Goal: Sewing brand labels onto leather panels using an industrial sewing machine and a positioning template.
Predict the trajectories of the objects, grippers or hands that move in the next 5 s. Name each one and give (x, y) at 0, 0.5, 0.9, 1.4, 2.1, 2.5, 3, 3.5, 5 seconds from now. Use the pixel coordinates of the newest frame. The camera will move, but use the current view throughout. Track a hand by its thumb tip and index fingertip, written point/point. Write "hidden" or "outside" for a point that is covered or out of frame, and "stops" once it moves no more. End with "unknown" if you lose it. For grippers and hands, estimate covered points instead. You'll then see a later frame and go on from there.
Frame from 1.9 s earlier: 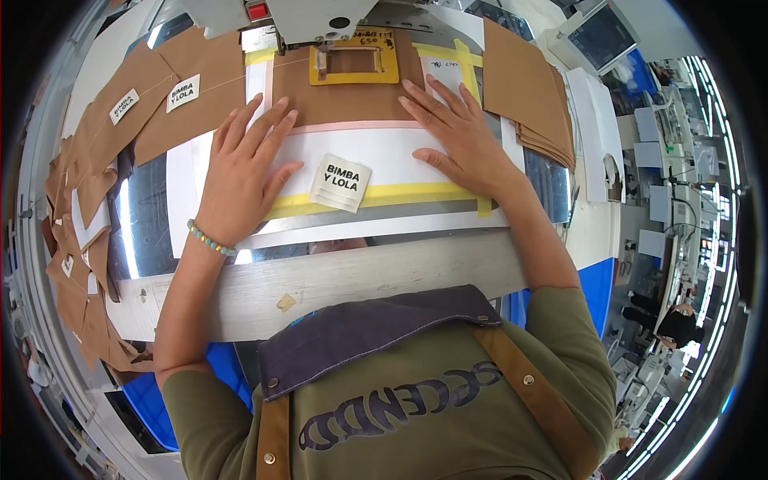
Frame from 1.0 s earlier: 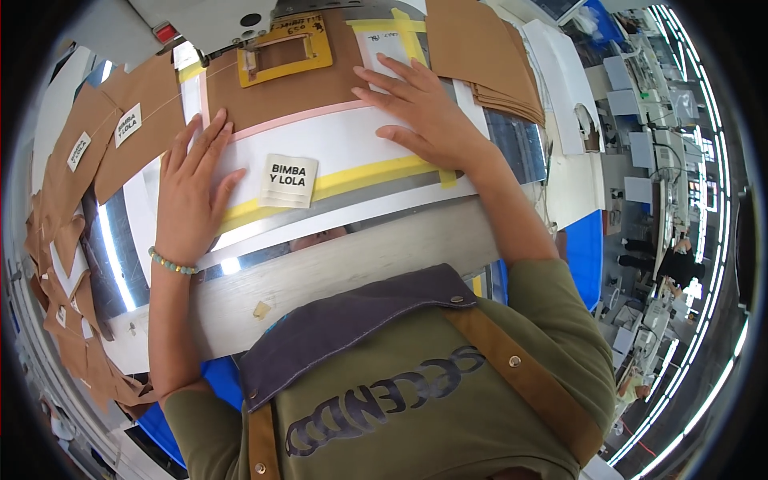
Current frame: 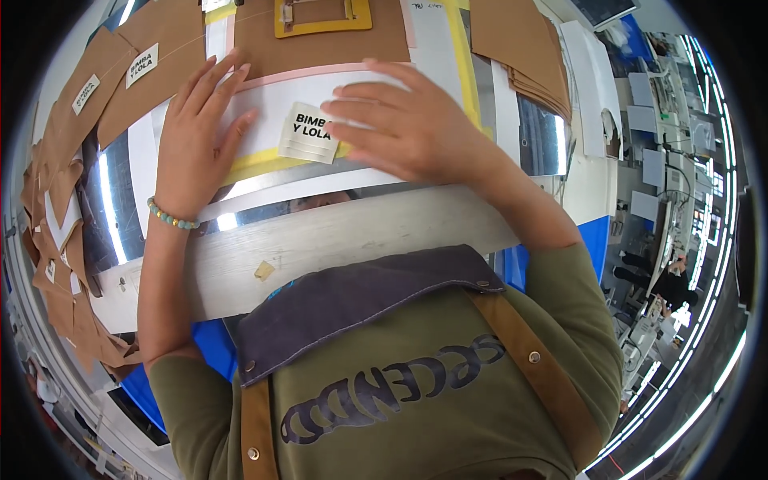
white BIMBA Y LOLA label: (311, 128) (327, 111) (324, 84) (317, 9) (310, 11) (311, 13) (308, 12) outside (278, 18)
left hand: (242, 112)/(247, 66) (295, 157)/(317, 99) (297, 138)/(313, 80) (302, 80)/(310, 27) (285, 52)/(292, 23) (327, 116)/(362, 49) unknown
right hand: (357, 143)/(341, 123) (372, 119)/(354, 114) (361, 78)/(352, 73) (352, 19)/(341, 13) (351, 29)/(325, 15) (348, 37)/(315, 24) (350, 28)/(312, 19) (340, 19)/(310, 4) (430, 3)/outside

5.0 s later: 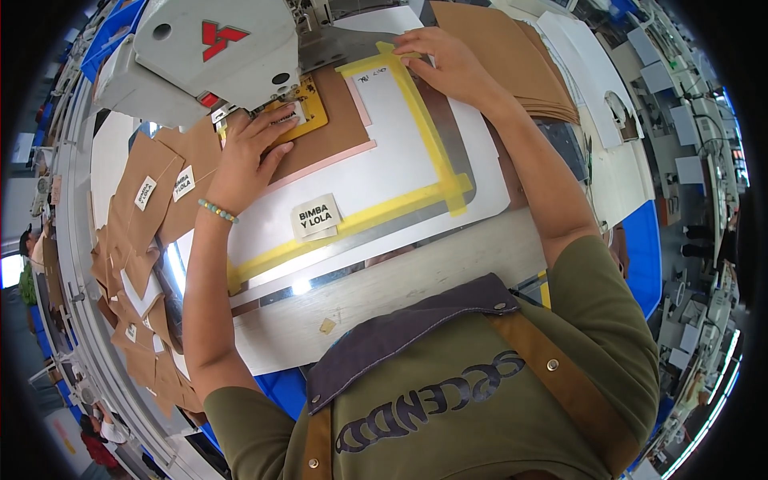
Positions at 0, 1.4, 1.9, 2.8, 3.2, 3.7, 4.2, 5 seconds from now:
brown leather panel: (307, 137) (297, 125) (330, 127) (191, 165) (183, 184) (203, 176) (190, 188) (190, 188)
white BIMBA Y LOLA label: (289, 115) (278, 104) (278, 104) (185, 170) (178, 185) (196, 183) (190, 187) (190, 187)
brown leather panel: (502, 50) (502, 50) (502, 50) (502, 50) (502, 50) (501, 59) (393, 84) (327, 123)
left hand: (280, 146)/(292, 120) (241, 157)/(240, 132) (252, 158)/(260, 150) (179, 182)/(169, 161) (176, 204)/(157, 197) (207, 179)/(192, 159) (343, 240)/(344, 205) (297, 204)/(285, 157)
right hand: (409, 61)/(398, 52) (358, 124)/(357, 109) (397, 116)/(402, 110) (437, 135)/(436, 120) (376, 210)/(374, 197) (484, 87)/(478, 78) (366, 144)/(351, 141) (419, 150)/(400, 114)

